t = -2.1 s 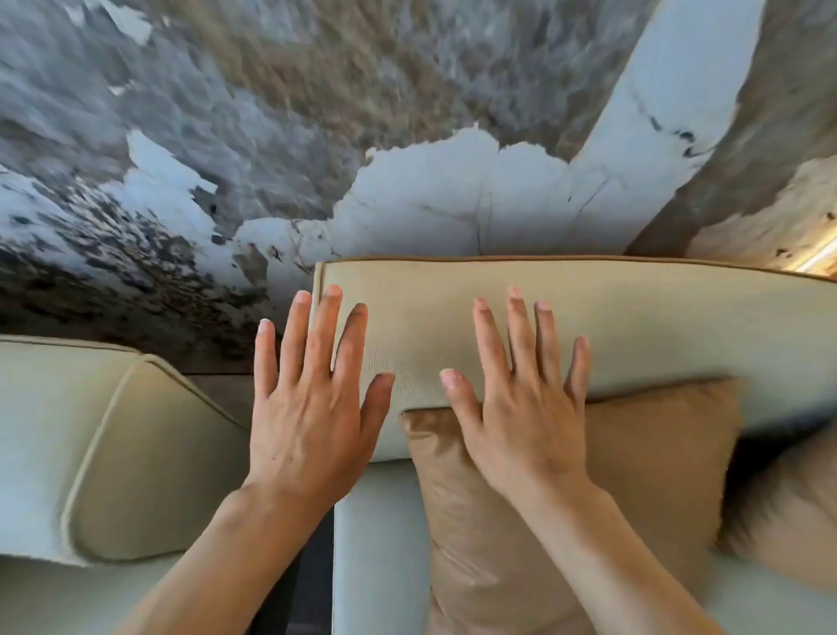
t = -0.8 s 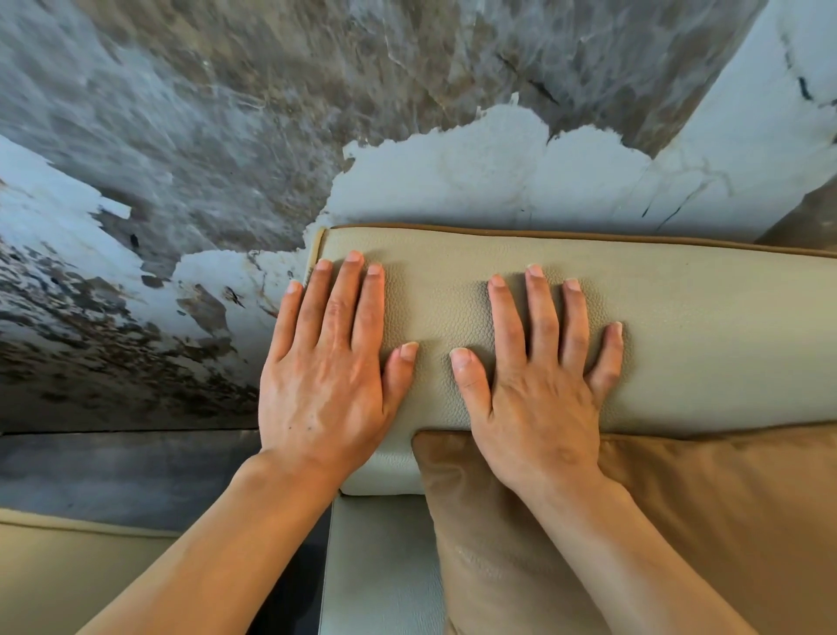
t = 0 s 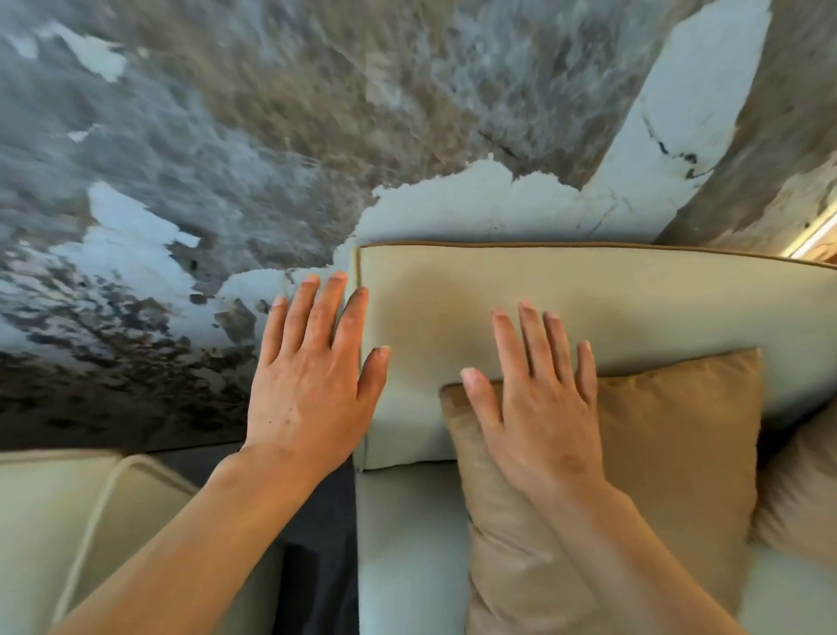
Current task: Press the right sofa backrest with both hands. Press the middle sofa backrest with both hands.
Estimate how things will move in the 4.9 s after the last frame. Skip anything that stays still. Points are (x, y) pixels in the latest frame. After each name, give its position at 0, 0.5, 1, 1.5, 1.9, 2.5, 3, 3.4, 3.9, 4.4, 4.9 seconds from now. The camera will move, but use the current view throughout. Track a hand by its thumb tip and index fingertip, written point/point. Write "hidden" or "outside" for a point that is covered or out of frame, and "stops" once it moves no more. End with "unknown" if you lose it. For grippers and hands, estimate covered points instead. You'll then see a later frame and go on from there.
cream sofa section with curved armrest: (79, 537) (79, 537) (79, 537) outside outside outside outside outside outside outside outside
right hand: (472, 370)/(499, 312) outside/(242, 532) unknown

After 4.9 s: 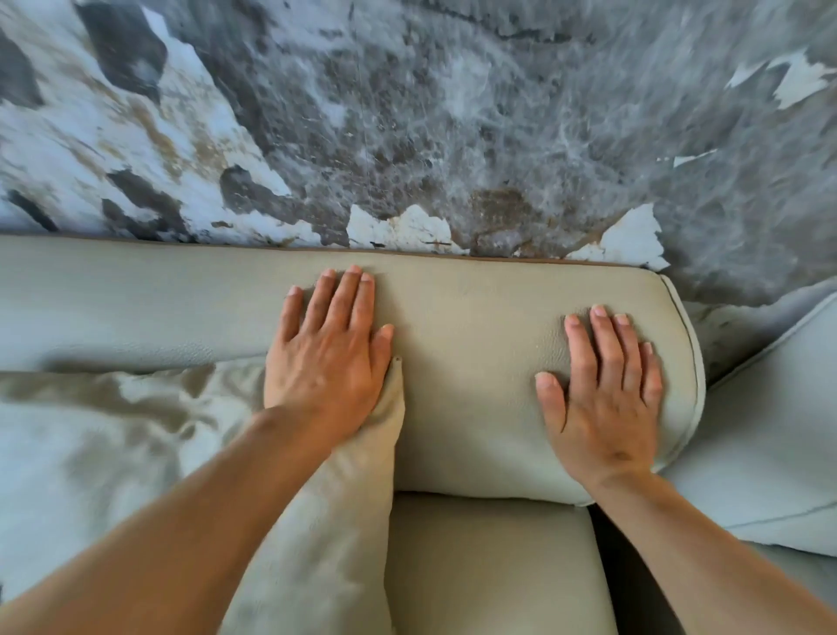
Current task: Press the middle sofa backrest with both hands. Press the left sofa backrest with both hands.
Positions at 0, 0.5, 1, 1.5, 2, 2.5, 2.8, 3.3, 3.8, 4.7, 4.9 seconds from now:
cream sofa section with curved armrest: (327, 491) (201, 580) (201, 580) (201, 580) (201, 580) (201, 580) (201, 580) (201, 580) (70, 516) (66, 494) (32, 633)
left hand: (385, 321)/(363, 268) outside unknown
right hand: (549, 366)/(581, 314) (381, 442)/(456, 311) unknown

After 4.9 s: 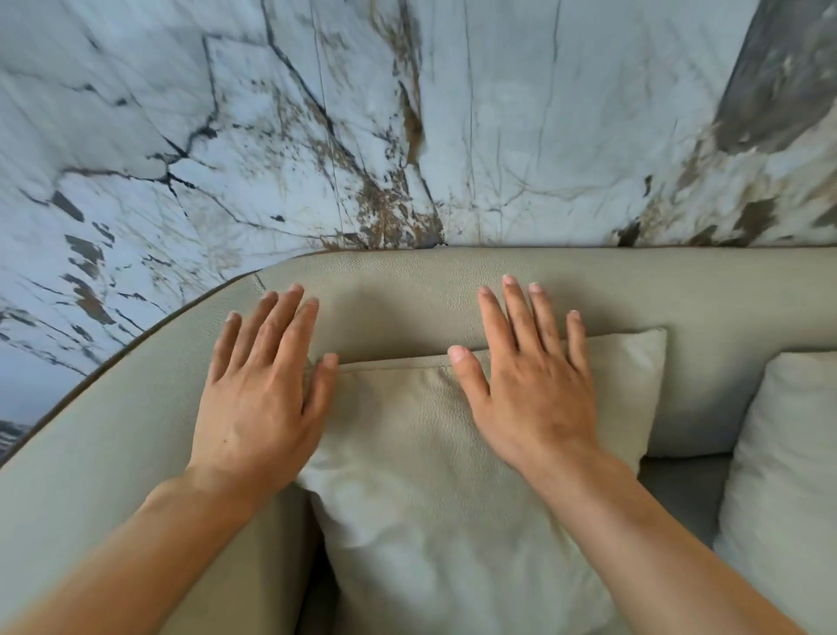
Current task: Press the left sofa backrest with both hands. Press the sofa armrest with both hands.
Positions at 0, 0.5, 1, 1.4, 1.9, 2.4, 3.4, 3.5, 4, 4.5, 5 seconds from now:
cream sofa section with curved armrest: (510, 517) (510, 517) (510, 517) (510, 517) (510, 517) (510, 517) (510, 517) (510, 517) (510, 517) outside outside

